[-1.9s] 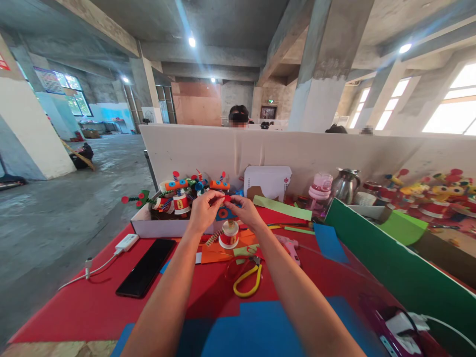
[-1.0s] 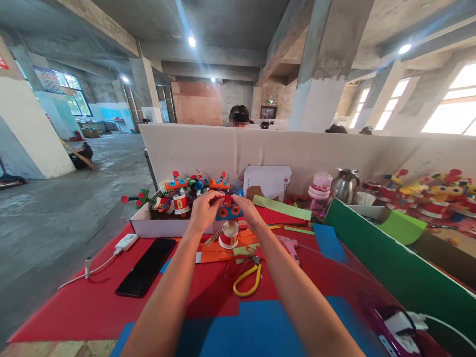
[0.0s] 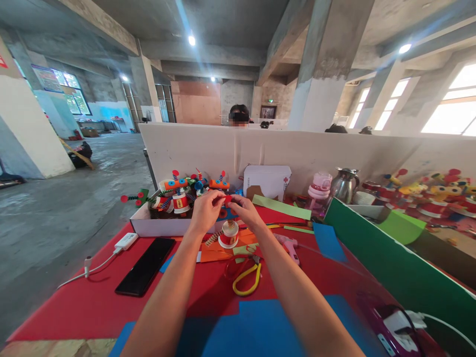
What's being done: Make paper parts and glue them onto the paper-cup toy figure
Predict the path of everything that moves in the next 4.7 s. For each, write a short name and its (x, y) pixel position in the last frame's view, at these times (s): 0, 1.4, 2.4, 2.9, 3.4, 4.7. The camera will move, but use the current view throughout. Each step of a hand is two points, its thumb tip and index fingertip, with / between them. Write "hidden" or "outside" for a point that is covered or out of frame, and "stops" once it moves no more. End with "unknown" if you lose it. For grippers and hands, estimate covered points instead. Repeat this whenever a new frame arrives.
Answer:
small red paper antenna piece: (228, 199) (228, 200) (224, 196) (227, 191) (223, 189) (235, 192)
left hand: (223, 198)/(227, 199) (223, 199)/(227, 200) (223, 200)/(226, 195) (218, 196)/(218, 188) (215, 195)/(216, 187) (223, 235)/(219, 218)

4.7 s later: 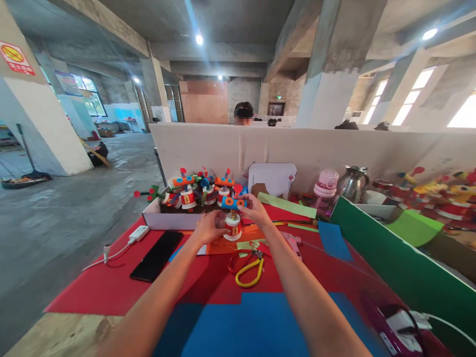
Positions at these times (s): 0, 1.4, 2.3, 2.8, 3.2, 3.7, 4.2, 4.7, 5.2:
paper-cup toy figure with blue head: (233, 217) (213, 193) stops
small red paper antenna piece: (238, 188) (215, 171) (212, 170) (206, 173) stops
left hand: (227, 230)/(224, 214) (215, 202)/(208, 195) (213, 204)/(207, 196) unknown
right hand: (237, 207)/(239, 200) (217, 187)/(217, 181) (219, 185)/(217, 176) (233, 210)/(231, 205) (254, 228)/(256, 246) (266, 225)/(262, 240) (264, 226)/(261, 240) (259, 227)/(256, 243) (252, 234)/(248, 246)

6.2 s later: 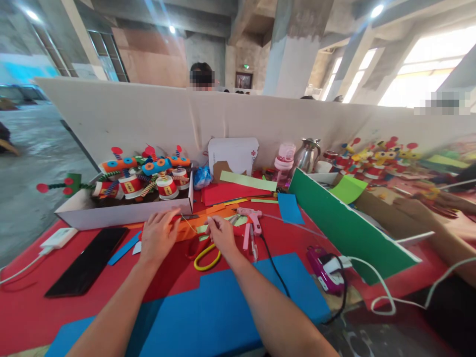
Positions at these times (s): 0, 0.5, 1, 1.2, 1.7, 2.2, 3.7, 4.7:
left hand: (176, 219)/(182, 211) (170, 217)/(176, 209) (175, 217)/(179, 217) (158, 212)/(162, 211) (208, 233)/(211, 225) (212, 235)/(212, 235) (93, 246)/(97, 250) (116, 255)/(115, 257)
right hand: (208, 215)/(204, 226) (216, 210)/(214, 220) (225, 203)/(216, 218) (227, 203)/(217, 217) (219, 205)/(214, 218) (213, 208)/(210, 221) (218, 207)/(215, 219) (217, 205)/(215, 218)

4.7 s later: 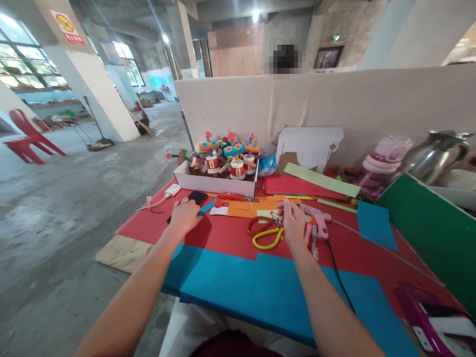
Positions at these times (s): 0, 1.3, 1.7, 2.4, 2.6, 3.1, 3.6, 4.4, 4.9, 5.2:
left hand: (200, 213)/(199, 214) (255, 206)/(253, 211) (259, 216)/(252, 218) (258, 213)/(251, 215) (256, 212)/(255, 210) (251, 212)/(260, 214) (258, 212)/(251, 216) (256, 212)/(255, 212) (254, 212)/(255, 214) (253, 205)/(254, 209)
right hand: (286, 197)/(279, 209) (263, 207)/(263, 210) (258, 210)/(262, 214) (257, 211)/(261, 215) (258, 212)/(262, 212) (260, 209)/(262, 213) (257, 210)/(258, 212) (256, 215)/(257, 220) (260, 209)/(256, 219) (261, 209)/(263, 214)

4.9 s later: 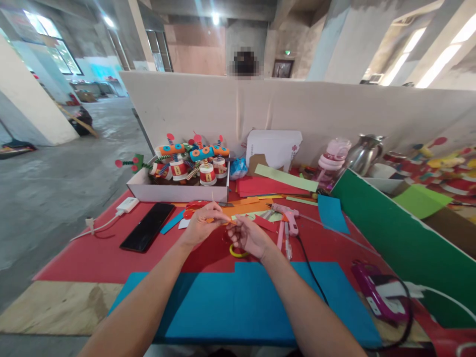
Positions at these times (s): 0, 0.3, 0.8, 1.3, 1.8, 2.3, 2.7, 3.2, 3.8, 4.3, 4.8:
small orange paper piece: (229, 221) (230, 215) (231, 218) (231, 225) (231, 217) (234, 215) (262, 201) (267, 200) (265, 200) (266, 199) (262, 200)
yellow-handled scissors: (239, 248) (239, 248) (239, 248) (239, 248) (239, 248) (239, 248) (250, 241) (240, 231) (228, 220) (230, 225) (230, 226)
left hand: (228, 219)/(230, 221) (227, 212)/(228, 215) (234, 221)/(222, 227) (233, 230)/(227, 232) (230, 217)/(224, 224) (229, 215)/(222, 225) (238, 244)/(244, 231) unknown
right hand: (234, 214)/(231, 226) (235, 215)/(238, 220) (235, 215)/(235, 220) (231, 220)/(235, 225) (233, 219)/(238, 221) (231, 219)/(238, 221) (264, 202)/(269, 204) (268, 200)/(272, 203) (267, 200)/(271, 203) stops

